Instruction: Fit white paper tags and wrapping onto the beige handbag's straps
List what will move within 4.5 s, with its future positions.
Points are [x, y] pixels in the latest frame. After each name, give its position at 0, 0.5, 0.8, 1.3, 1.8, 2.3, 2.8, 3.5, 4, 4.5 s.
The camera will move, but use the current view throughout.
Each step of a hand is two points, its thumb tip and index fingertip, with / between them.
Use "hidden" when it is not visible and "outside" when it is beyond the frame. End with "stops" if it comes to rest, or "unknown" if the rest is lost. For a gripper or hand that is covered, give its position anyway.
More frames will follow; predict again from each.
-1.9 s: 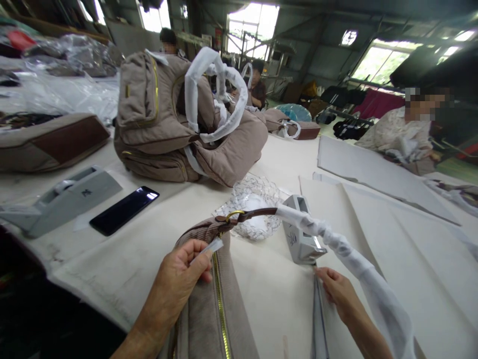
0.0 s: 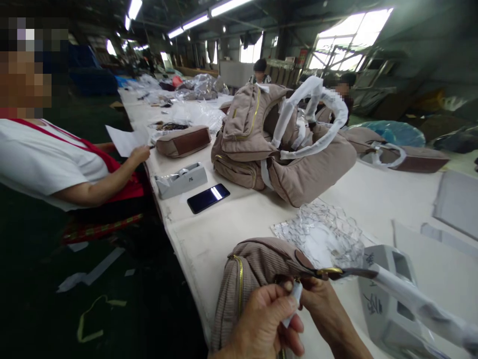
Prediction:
beige corduroy handbag with wrapped strap: [258, 299] [255, 303] [254, 307] [250, 305] [249, 304] [252, 303] [257, 309] [254, 313] [279, 314] [290, 322]
small white paper wrap: [293, 302] [289, 292] [287, 286] [280, 284] [283, 288] [286, 292] [285, 293] [293, 304] [336, 289] [336, 289]
left hand: [299, 295]/[292, 305] [300, 289]/[292, 302] [289, 285]/[284, 297] [285, 282]/[279, 293] [291, 285]/[284, 295] [282, 287]/[277, 297] [288, 289]/[290, 281] [273, 301]/[281, 312] [250, 260]/[254, 259] [251, 256]/[252, 254]

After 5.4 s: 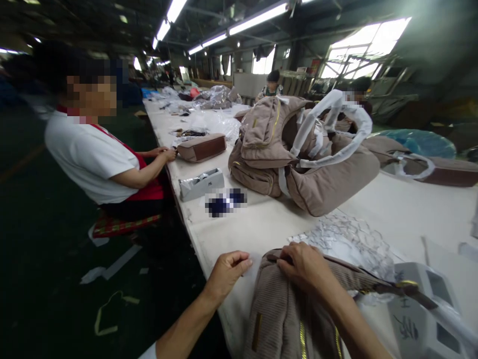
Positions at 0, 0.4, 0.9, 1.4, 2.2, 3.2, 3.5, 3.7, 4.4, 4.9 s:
beige corduroy handbag with wrapped strap: [295, 314] [296, 311] [301, 312] [302, 312] [295, 312] [287, 305] stops
small white paper wrap: [252, 267] [252, 268] [261, 263] [264, 263] [283, 264] [264, 256] [267, 255] [266, 254] [260, 255] [259, 256]
left hand: [254, 260]/[254, 264] [251, 265]/[251, 265] [258, 263]/[258, 263] [261, 262]/[261, 264] [285, 258]/[282, 264] [267, 257]/[265, 259] [274, 258]/[272, 260] [270, 258]/[271, 257] [263, 259]/[266, 260] [261, 260]/[265, 257]
right hand: [282, 258]/[283, 264] [283, 262]/[282, 268] [287, 266]/[285, 270] [288, 268]/[282, 269] [297, 256]/[290, 237] [276, 273]/[275, 245] [273, 259]/[269, 264] [271, 258]/[271, 270] [272, 258]/[268, 267] [271, 260]/[265, 266]

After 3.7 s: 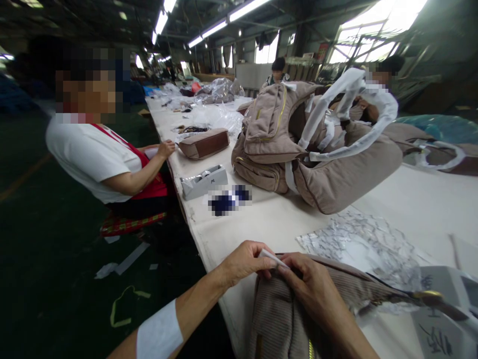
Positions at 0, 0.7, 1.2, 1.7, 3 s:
beige corduroy handbag with wrapped strap: [299, 314] [297, 316] [299, 318] [302, 319] [312, 332]
small white paper wrap: [273, 258] [266, 259] [265, 260] [267, 266] [270, 272]
left hand: [278, 263]/[278, 261] [269, 264]/[273, 265] [268, 265]/[271, 262] [267, 268]/[273, 269] [274, 274]/[275, 280]
right hand: [279, 263]/[279, 276] [279, 263]/[275, 273] [279, 265]/[272, 272] [288, 278]/[277, 283] [284, 277]/[276, 272]

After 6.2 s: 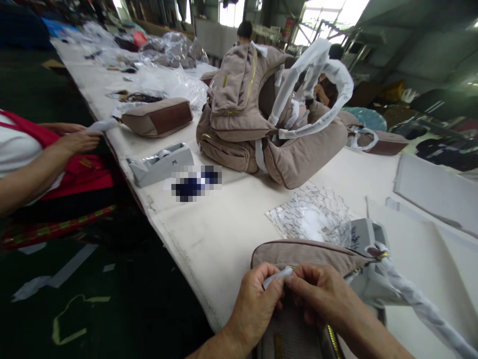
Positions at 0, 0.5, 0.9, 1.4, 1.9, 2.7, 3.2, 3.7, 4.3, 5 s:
beige corduroy handbag with wrapped strap: [302, 304] [304, 308] [301, 310] [303, 306] [295, 296] [299, 303] [303, 309] [304, 310] [297, 301] [295, 300]
small white paper wrap: [278, 276] [285, 275] [287, 280] [279, 289] [262, 278] [272, 276] [278, 279] [281, 280] [271, 277] [277, 278]
left hand: [286, 274]/[283, 285] [288, 275]/[281, 282] [294, 282]/[286, 293] [281, 291]/[285, 300] [278, 275]/[273, 284] [276, 273]/[270, 284] [275, 274]/[273, 286] [277, 275]/[273, 287] [274, 269]/[271, 279] [275, 276]/[274, 290]
right hand: [284, 276]/[293, 293] [287, 281]/[287, 293] [287, 280]/[289, 299] [296, 273]/[280, 265] [278, 270]/[279, 285] [281, 283]/[280, 286] [297, 282]/[286, 270] [299, 301]/[285, 291] [293, 296]/[278, 279] [295, 285]/[292, 291]

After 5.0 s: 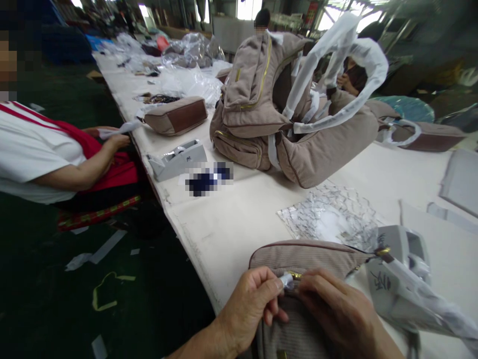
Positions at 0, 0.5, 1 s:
small white paper wrap: [285, 281] [287, 283] [274, 289]
left hand: [282, 279]/[280, 293] [285, 283]/[281, 297] [282, 290]/[280, 302]
right hand: [304, 291]/[300, 297] [306, 296]/[291, 287] [293, 280]/[289, 285]

